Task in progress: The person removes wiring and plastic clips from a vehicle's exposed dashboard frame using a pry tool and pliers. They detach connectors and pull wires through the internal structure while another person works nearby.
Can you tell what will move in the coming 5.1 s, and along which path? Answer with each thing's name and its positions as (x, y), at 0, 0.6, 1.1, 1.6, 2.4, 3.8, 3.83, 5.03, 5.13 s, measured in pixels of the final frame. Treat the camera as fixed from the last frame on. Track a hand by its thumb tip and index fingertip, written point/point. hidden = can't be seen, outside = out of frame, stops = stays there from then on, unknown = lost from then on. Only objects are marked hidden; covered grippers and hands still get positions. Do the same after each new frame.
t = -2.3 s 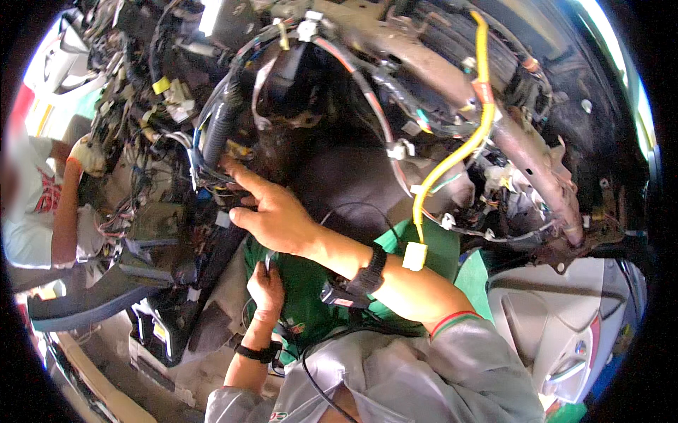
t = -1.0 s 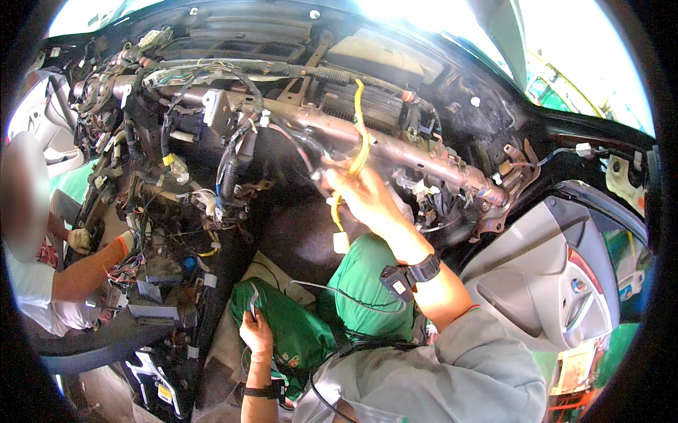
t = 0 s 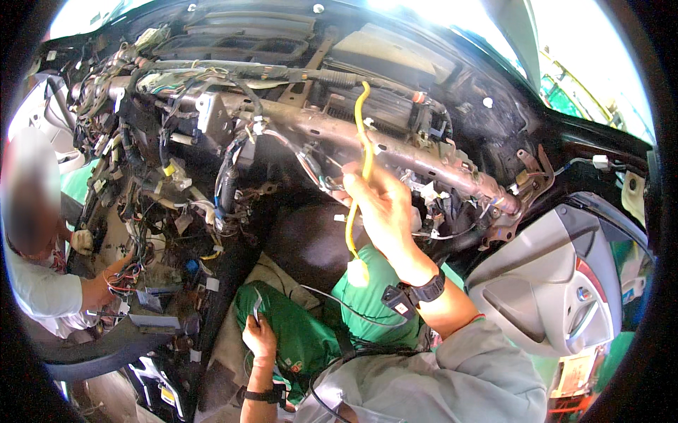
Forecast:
metal pry tool: (256, 310) (254, 310) (252, 311) (251, 310) (246, 309) (266, 317) (264, 320) outside outside
left hand: (259, 317)/(260, 327) (257, 315)/(256, 324) (254, 316)/(252, 322) (253, 314)/(252, 323) (249, 314)/(248, 321) (271, 320)/(268, 327) (268, 324)/(267, 331) outside outside
right hand: (349, 179)/(346, 171) (347, 164)/(351, 130) (358, 190)/(360, 172) (442, 180)/(466, 148) (427, 180)/(451, 158) (445, 174)/(464, 154) (445, 173)/(464, 153) (431, 189)/(469, 161) (435, 184)/(472, 161)

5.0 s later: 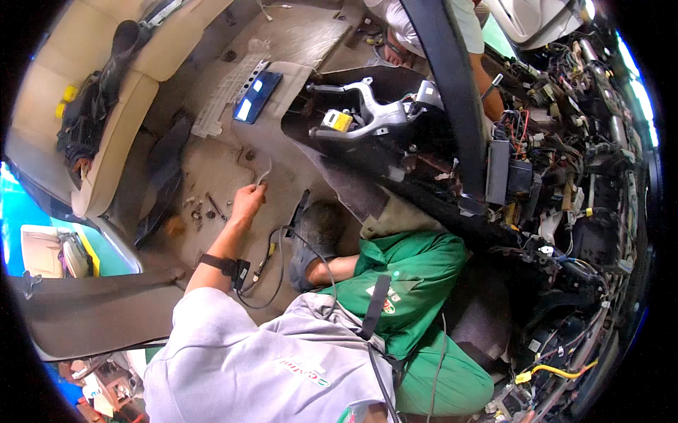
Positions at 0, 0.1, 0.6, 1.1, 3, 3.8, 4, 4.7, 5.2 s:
metal pry tool: (261, 179) (271, 175) (321, 133) (327, 120) (446, 218) hidden hidden hidden hidden
left hand: (265, 183)/(263, 197) (276, 179)/(273, 192) (331, 136)/(319, 126) (321, 134)/(326, 115) (443, 261)/(450, 255) (416, 244)/(413, 239) (419, 237)/(415, 234) (419, 232)/(417, 226) (419, 232)/(418, 227)

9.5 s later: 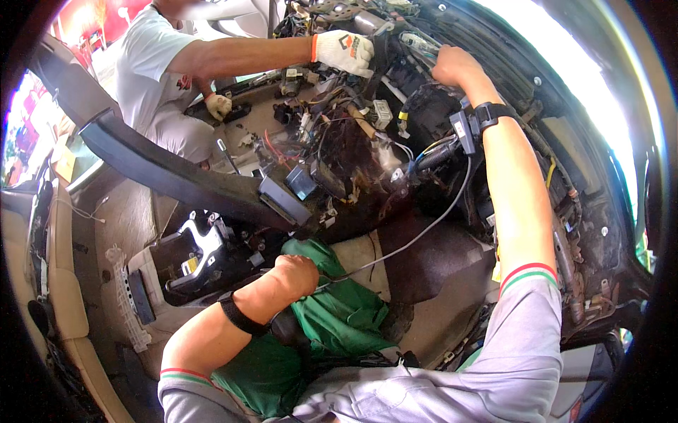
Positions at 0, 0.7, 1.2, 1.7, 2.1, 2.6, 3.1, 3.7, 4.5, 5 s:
metal pry tool: (321, 288) (321, 287) (320, 290) (324, 288) (327, 285) (324, 286) (339, 270) (348, 251) stops
left hand: (303, 284)/(302, 280) (303, 285)/(302, 281) (304, 285)/(301, 280) (306, 285)/(303, 280) (303, 290)/(307, 282) (306, 286)/(304, 281) (317, 276)/(320, 265) (339, 257)/(332, 248) stops
right hand: (443, 69)/(443, 64) (442, 70)/(443, 66) (443, 69)/(444, 64) (445, 69)/(447, 63) (445, 69)/(447, 66) (443, 69)/(448, 66) (490, 77)/(501, 78) (484, 106)/(499, 89) (486, 79)/(493, 75) (488, 72)/(493, 67)

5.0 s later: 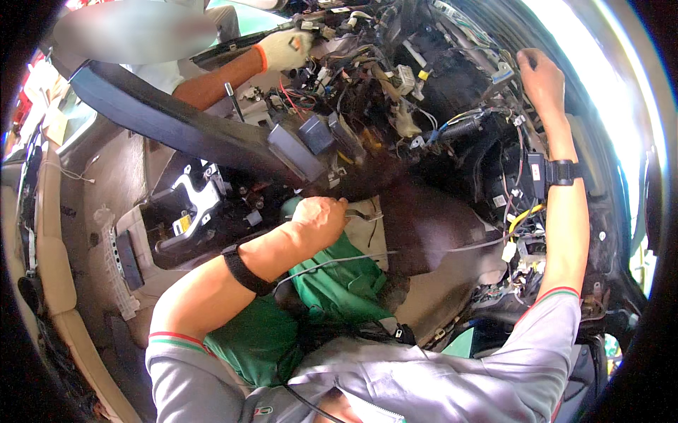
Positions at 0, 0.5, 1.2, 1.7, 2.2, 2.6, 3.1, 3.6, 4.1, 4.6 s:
metal pry tool: (354, 213) (350, 214) (350, 214) (349, 214) (348, 214) (358, 213) (339, 215) (342, 220) (330, 213) (337, 217)
left hand: (346, 218)/(336, 212) (343, 219)/(334, 213) (335, 219)/(333, 213) (338, 220)/(333, 213) (338, 222)/(331, 214) (340, 224)/(329, 214) (335, 221)/(321, 213) (332, 221)/(322, 212) (324, 219)/(312, 211) (335, 222)/(321, 215)
right hand: (517, 54)/(521, 51) (486, 41)/(482, 58) (497, 45)/(491, 62) (495, 46)/(494, 53) (494, 47)/(494, 57) (493, 51)/(494, 63) (489, 48)/(487, 61) (487, 48)/(486, 63) (481, 41)/(480, 54) (488, 47)/(487, 57)

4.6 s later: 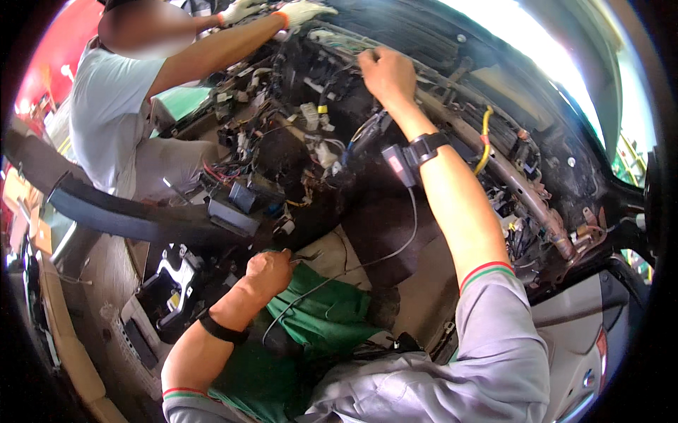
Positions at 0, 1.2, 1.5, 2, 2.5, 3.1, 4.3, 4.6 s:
left hand: (298, 262)/(286, 260) (299, 261)/(286, 258) (301, 261)/(287, 256) (301, 261)/(288, 258) (303, 263)/(287, 261) (301, 264)/(301, 262) (288, 264)/(288, 251) (291, 263)/(293, 249)
right hand: (371, 52)/(378, 61) (375, 52)/(378, 56) (374, 51)/(378, 58) (376, 49)/(384, 55) (377, 49)/(385, 51) (396, 43)/(410, 40) (380, 40)/(390, 35) (386, 38)/(396, 33)

